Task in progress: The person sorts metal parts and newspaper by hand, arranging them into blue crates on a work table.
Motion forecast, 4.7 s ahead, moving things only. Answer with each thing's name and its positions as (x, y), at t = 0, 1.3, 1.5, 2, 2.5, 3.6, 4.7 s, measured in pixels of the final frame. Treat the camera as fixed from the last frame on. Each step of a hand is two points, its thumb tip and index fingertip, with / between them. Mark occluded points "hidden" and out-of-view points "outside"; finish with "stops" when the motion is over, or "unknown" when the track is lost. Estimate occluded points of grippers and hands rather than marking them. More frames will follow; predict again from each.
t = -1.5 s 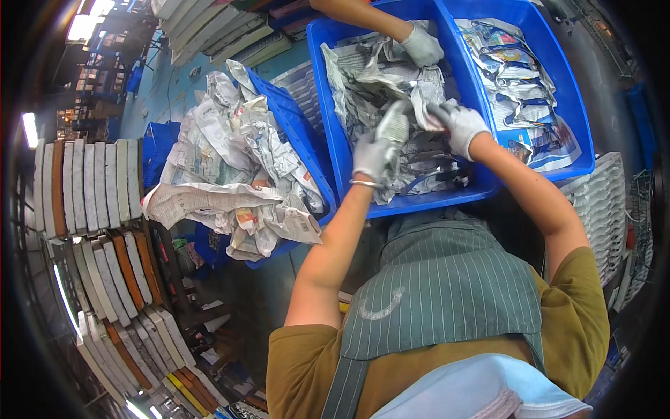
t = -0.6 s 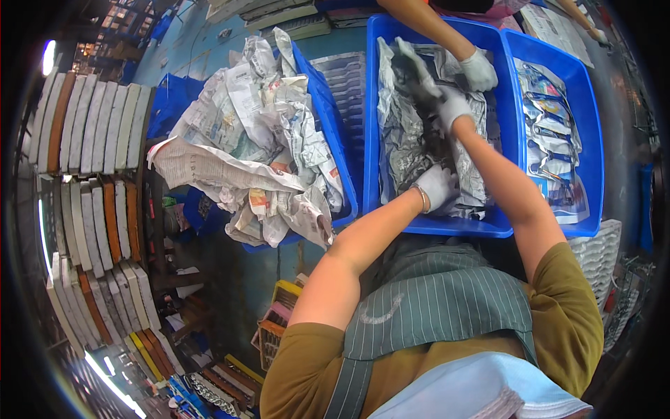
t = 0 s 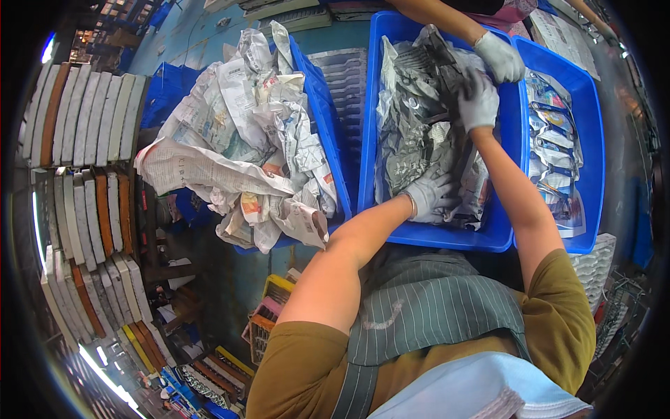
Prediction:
crumpled grey newspaper sheet: (421, 124) (425, 126) (428, 129) (433, 121) (426, 130) (431, 131) (450, 134)
left hand: (441, 222)/(459, 201) (452, 205)/(457, 196) (436, 202)/(443, 169) (437, 214)/(436, 181) (416, 220)/(425, 181) (412, 218)/(426, 182) (482, 236)/(470, 223)
right hand: (460, 87)/(467, 70) (445, 148)/(447, 118) (437, 125)/(440, 116) (413, 157)/(400, 131) (406, 114)/(405, 96) (466, 229)/(468, 225) (558, 278)/(564, 274)

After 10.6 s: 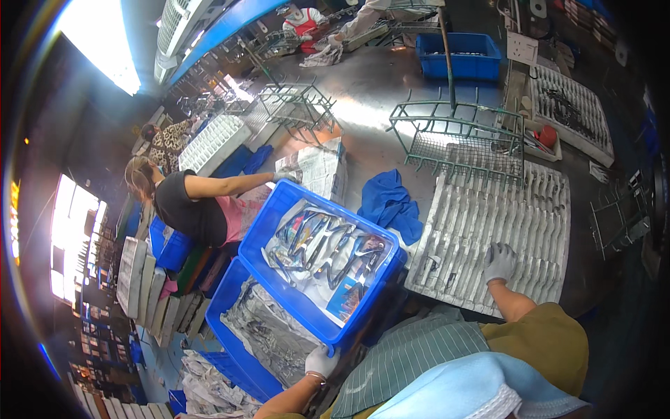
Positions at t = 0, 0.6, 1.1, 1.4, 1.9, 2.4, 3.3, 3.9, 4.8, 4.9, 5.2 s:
Y-shaped chrome metal part: hidden hidden hidden hidden hidden hidden (309, 171) (278, 326) stops
Y-shaped chrome metal part: hidden hidden hidden hidden hidden hidden hidden hidden (347, 134) (347, 133) (325, 147)
left hand: (339, 349)/(332, 351) (341, 348)/(333, 351) (344, 348)/(337, 350) (349, 345)/(341, 350) (332, 338)/(324, 336) (326, 347)/(317, 345) (324, 340)/(318, 342) (325, 337)/(326, 340) (323, 349)/(320, 349) (322, 349)/(320, 349) (322, 354)/(320, 355)
right hand: (490, 251)/(494, 245) (492, 251)/(496, 242) (495, 244)/(500, 237) (504, 238)/(509, 231) (498, 219)/(500, 207) (374, 179)/(377, 176) (319, 167)/(318, 162) (289, 318)/(288, 317) (338, 147)/(346, 142) (339, 149)/(344, 146) (321, 155)/(327, 144)

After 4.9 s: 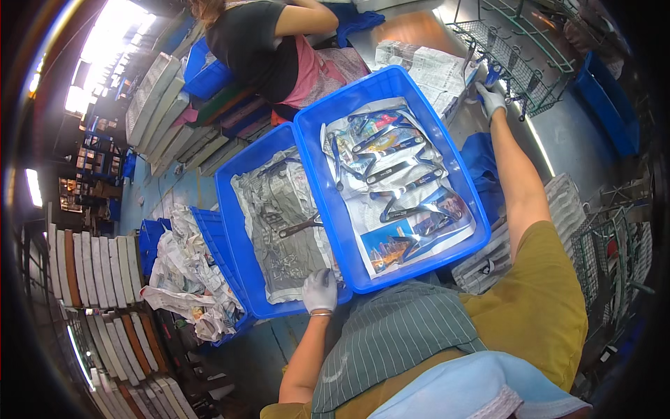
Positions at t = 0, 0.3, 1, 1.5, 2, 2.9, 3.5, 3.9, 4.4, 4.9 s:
Y-shaped chrome metal part: (490, 75) (455, 68) (290, 235) (260, 274) (273, 258) (277, 256) (272, 272) stops
Y-shaped chrome metal part: hidden hidden (290, 216) (265, 249) (256, 249) (286, 280) hidden hidden hidden hidden
bunch of chrome metal parts: hidden hidden hidden (518, 99) (518, 99) (518, 99) (518, 99) (518, 99) (534, 119) (531, 116)
left hand: (330, 277)/(326, 274) (326, 281)/(322, 279) (318, 261)/(290, 254) (269, 281)/(273, 276) (284, 271)/(274, 265) (285, 270)/(281, 270) (303, 263)/(299, 256) (351, 262)/(348, 253) (349, 260)/(348, 255) (356, 258)/(354, 253)
right hand: (469, 81)/(472, 81) (443, 71)/(454, 65) (301, 236)/(291, 233) (260, 250)/(273, 262) (269, 258)/(267, 241) (301, 285)/(285, 281) (482, 152)/(480, 144) (523, 136)/(530, 143) (522, 114)/(524, 113) (518, 100)/(516, 97)

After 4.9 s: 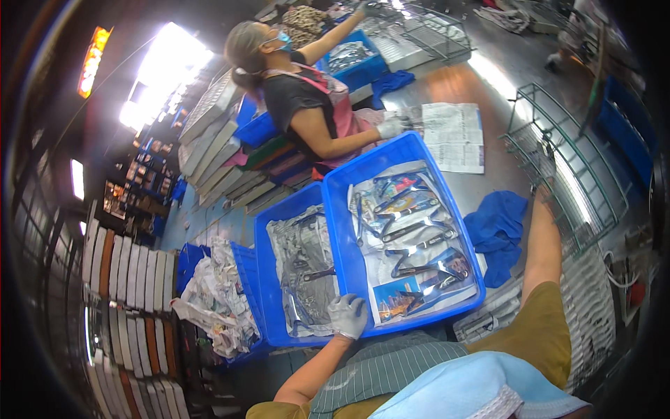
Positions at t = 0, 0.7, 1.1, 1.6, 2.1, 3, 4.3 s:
bunch of chrome metal parts: (544, 162) (533, 176) (467, 249) (301, 294) (299, 288) (273, 291) (318, 303)
left hand: (363, 306)/(362, 302) (361, 308)/(360, 304) (370, 303)/(365, 297) (303, 308)/(303, 296) (306, 308)/(308, 302) (268, 295)/(279, 292) (324, 300)/(322, 291)
right hand: (532, 147)/(531, 144) (528, 143)/(519, 149) (474, 217)/(464, 228) (302, 285)/(311, 301) (298, 269)/(302, 271) (268, 284)/(273, 275) (338, 316)/(336, 307)

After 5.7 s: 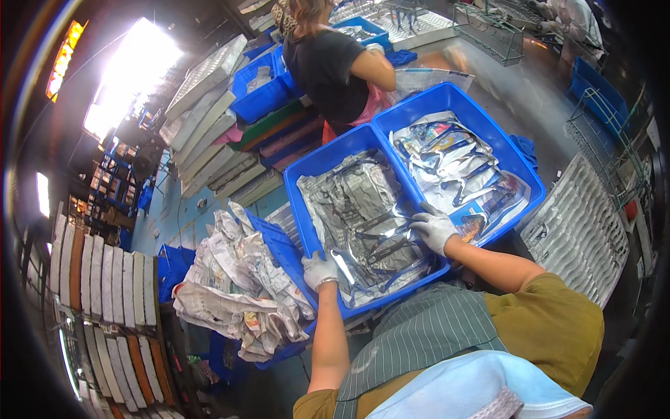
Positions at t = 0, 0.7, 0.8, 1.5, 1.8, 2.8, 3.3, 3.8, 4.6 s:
right hand: (420, 232)/(413, 228) (417, 235)/(410, 230) (417, 234)/(410, 229) (417, 233)/(409, 229) (416, 233)/(409, 231) (424, 230)/(416, 227) (428, 222)/(418, 220) (423, 231)/(415, 227) (414, 200)/(412, 186)

